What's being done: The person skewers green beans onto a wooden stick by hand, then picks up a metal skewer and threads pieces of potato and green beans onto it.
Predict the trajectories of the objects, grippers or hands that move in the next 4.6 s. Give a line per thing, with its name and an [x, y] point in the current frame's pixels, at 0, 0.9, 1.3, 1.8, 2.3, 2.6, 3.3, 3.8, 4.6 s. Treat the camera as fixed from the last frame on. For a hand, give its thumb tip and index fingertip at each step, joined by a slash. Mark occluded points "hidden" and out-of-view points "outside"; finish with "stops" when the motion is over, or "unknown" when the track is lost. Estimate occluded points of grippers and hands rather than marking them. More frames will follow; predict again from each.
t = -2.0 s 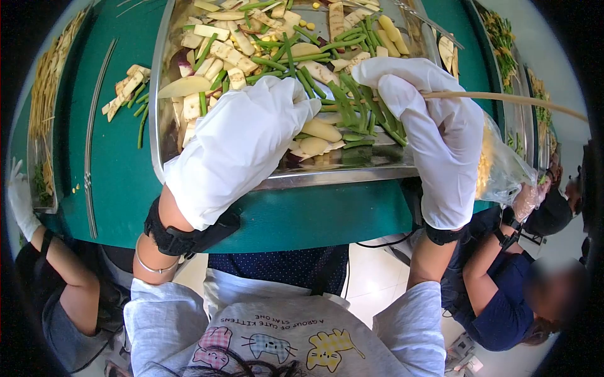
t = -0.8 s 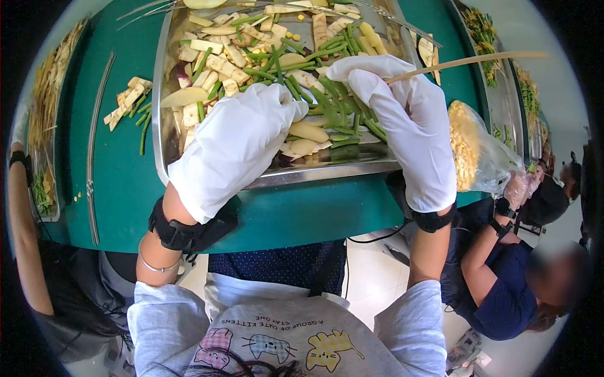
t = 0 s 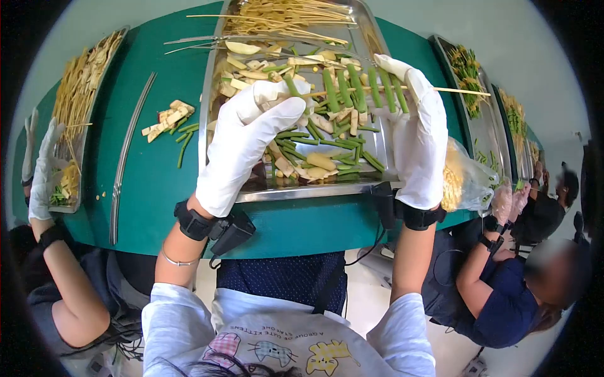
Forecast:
wooden skewer with green beans: [389, 89] [375, 90] [374, 90] [377, 92] [375, 89] [376, 94] [374, 88] [375, 89] [377, 94]
green bean piece: [292, 87] [281, 89] [282, 91] [283, 91] [293, 99] [285, 92] [290, 90] stops
left hand: [294, 105]/[300, 97] [286, 100]/[288, 96] [286, 105]/[285, 98] [288, 103]/[287, 100] [292, 111]/[289, 101] [287, 100]/[289, 96] [288, 106]/[288, 90] [286, 105]/[281, 92] [286, 107]/[281, 99]
right hand: [420, 79]/[392, 63] [402, 79]/[369, 62] [398, 78]/[367, 63] [396, 82]/[365, 67] [402, 82]/[373, 65] [395, 85]/[361, 70] [403, 80]/[373, 64] [403, 80]/[375, 61] [402, 83]/[367, 69]

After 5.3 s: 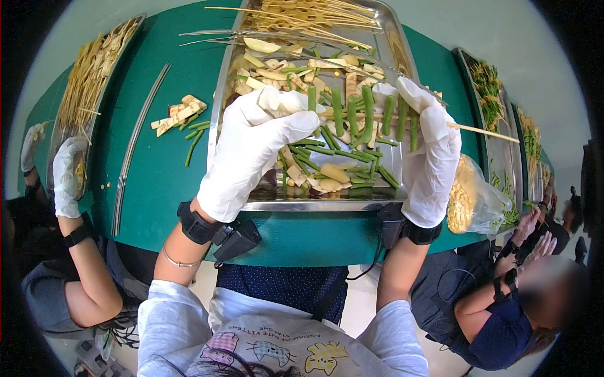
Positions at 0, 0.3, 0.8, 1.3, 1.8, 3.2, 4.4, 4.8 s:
wooden skewer with green beans: [408, 118] [401, 109] [403, 112] [405, 116] [403, 114] [411, 109] [388, 121] [377, 125]
green bean piece: [312, 103] [313, 103] [312, 103] [311, 102] [311, 102] [332, 105] hidden [304, 181]
left hand: [310, 119]/[301, 108] [309, 122]/[300, 109] [309, 121]/[301, 110] [309, 119]/[301, 110] [309, 119]/[300, 110] [279, 86]/[309, 84] [326, 140]/[335, 119] [326, 147]/[332, 129]
right hand: [435, 108]/[401, 85] [434, 101]/[404, 78] [427, 100]/[399, 82] [428, 107]/[398, 86] [426, 103]/[394, 84] [441, 100]/[412, 77] [373, 134]/[363, 89] [390, 114]/[361, 101]

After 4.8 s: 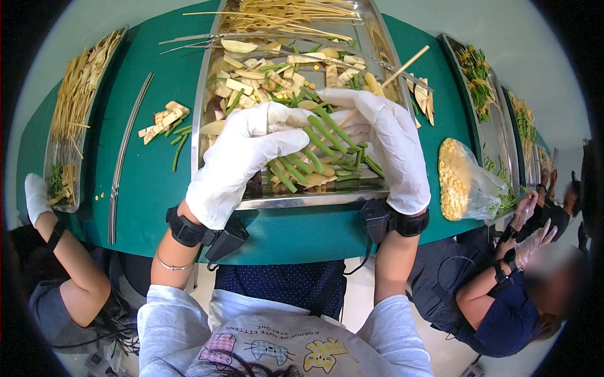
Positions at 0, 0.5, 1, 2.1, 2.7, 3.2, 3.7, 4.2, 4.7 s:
wooden skewer with green beans: [353, 114] [358, 122] [375, 114] [410, 107] [410, 114] [426, 130] [446, 131] [426, 126] [422, 123]
green bean piece: [282, 176] [296, 196] hidden hidden [349, 150] [366, 158] [384, 154] hidden hidden
potato slice: [322, 169] [322, 169] [322, 169] [322, 169] [322, 169] [322, 169] [322, 169] [322, 169] [328, 146]
left hand: [302, 140]/[308, 122] [313, 176]/[318, 158] [309, 172]/[313, 154] [300, 157]/[305, 145] [297, 160]/[303, 143] [304, 157]/[319, 147] [344, 161]/[354, 152] [303, 166]/[298, 161] [325, 176]/[317, 158]
right hand: [364, 101]/[335, 92] [381, 91]/[346, 93] [417, 85]/[377, 82] [459, 98]/[439, 107] [452, 93]/[432, 125] [476, 111]/[451, 138] [488, 118]/[464, 135] [475, 108]/[448, 126] [466, 102]/[441, 115]

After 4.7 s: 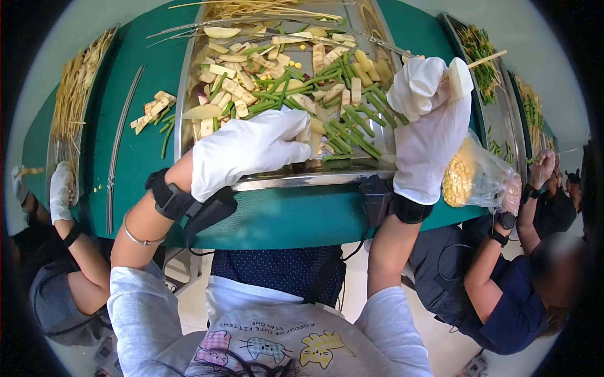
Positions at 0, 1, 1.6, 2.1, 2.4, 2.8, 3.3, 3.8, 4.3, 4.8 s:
wooden skewer with green beans: [411, 94] [374, 97] [373, 103] [381, 102] [378, 105] [355, 113] [351, 121] stops
short green bean piece: hidden [291, 155] [287, 155] [304, 151] stops
potato slice: [314, 125] [307, 102] stops
left hand: [306, 155]/[300, 138] [287, 161]/[292, 147] [273, 155]/[273, 145] [288, 152]/[286, 143] [289, 152]/[286, 144] [291, 152]/[287, 141] [289, 154]/[283, 143] stops
right hand: [460, 70]/[431, 83] [389, 72]/[356, 88] [392, 78]/[357, 94] [448, 70]/[395, 107] [459, 71]/[407, 118] [445, 79]/[391, 131] [449, 90]/[389, 136] [451, 95]/[384, 137] [453, 99]/[386, 136] [455, 100]/[387, 140]

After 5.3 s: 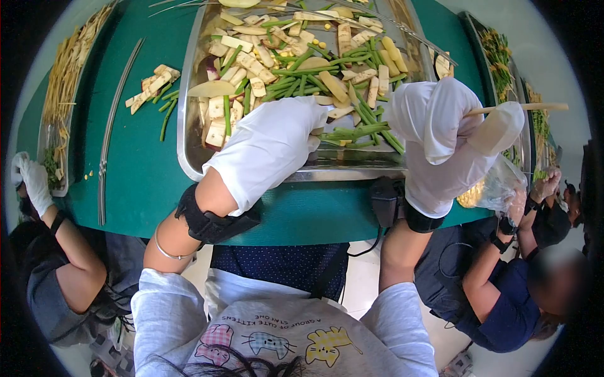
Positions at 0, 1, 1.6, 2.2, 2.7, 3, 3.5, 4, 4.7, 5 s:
wooden skewer with green beans: [415, 121] [406, 136] [403, 139] [411, 120] [440, 103] [443, 99] [437, 99] [436, 102] [436, 106] [435, 107]
green bean piece: hidden hidden hidden hidden [357, 104] [360, 101] [356, 102] [352, 104] [351, 113] [350, 116]
short green bean piece: [329, 141] hidden hidden hidden [339, 102] [342, 99] [333, 91] [332, 101] [331, 110] [328, 114]
left hand: [310, 143]/[305, 132] [311, 141]/[311, 128] [311, 137]/[313, 127] [312, 140]/[318, 122] [330, 117]/[333, 74] [331, 114]/[335, 99] [327, 112]/[328, 105] [323, 123]/[323, 112] [326, 126]/[319, 119] [321, 128]/[313, 123]
right hand: [526, 127]/[444, 145] [419, 123]/[400, 111] [376, 143]/[365, 116] [483, 100]/[404, 132] [530, 108]/[494, 125] [522, 105]/[495, 125] unknown

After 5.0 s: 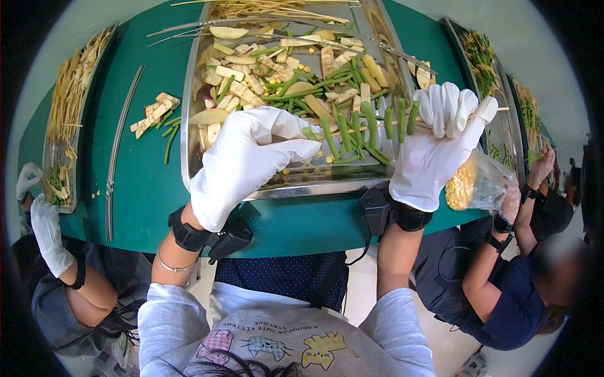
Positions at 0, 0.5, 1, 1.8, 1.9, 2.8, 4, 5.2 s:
wooden skewer with green beans: [404, 121] [403, 117] [403, 120] [403, 126] [402, 126] [403, 121] [404, 127] [298, 84]
green bean piece: [329, 136] [325, 127] [327, 136] [326, 146] [326, 146] [324, 133] [325, 147] [179, 94]
short green bean piece: [311, 136] [308, 127] [310, 135] [309, 141] [308, 140] [309, 131] [310, 139] [168, 92]
left hand: [305, 149]/[299, 145] [308, 138]/[307, 127] [304, 149]/[299, 146] [304, 156]/[299, 157] [305, 157]/[301, 157] [309, 146]/[302, 142] [314, 157]/[300, 155] [244, 103]/[263, 75]
right hand: [496, 106]/[462, 132] [491, 106]/[457, 132] [494, 108]/[459, 135] [499, 111]/[461, 135] [499, 110]/[460, 134] [494, 108]/[459, 135] [495, 107]/[460, 137] [379, 71]/[319, 69]

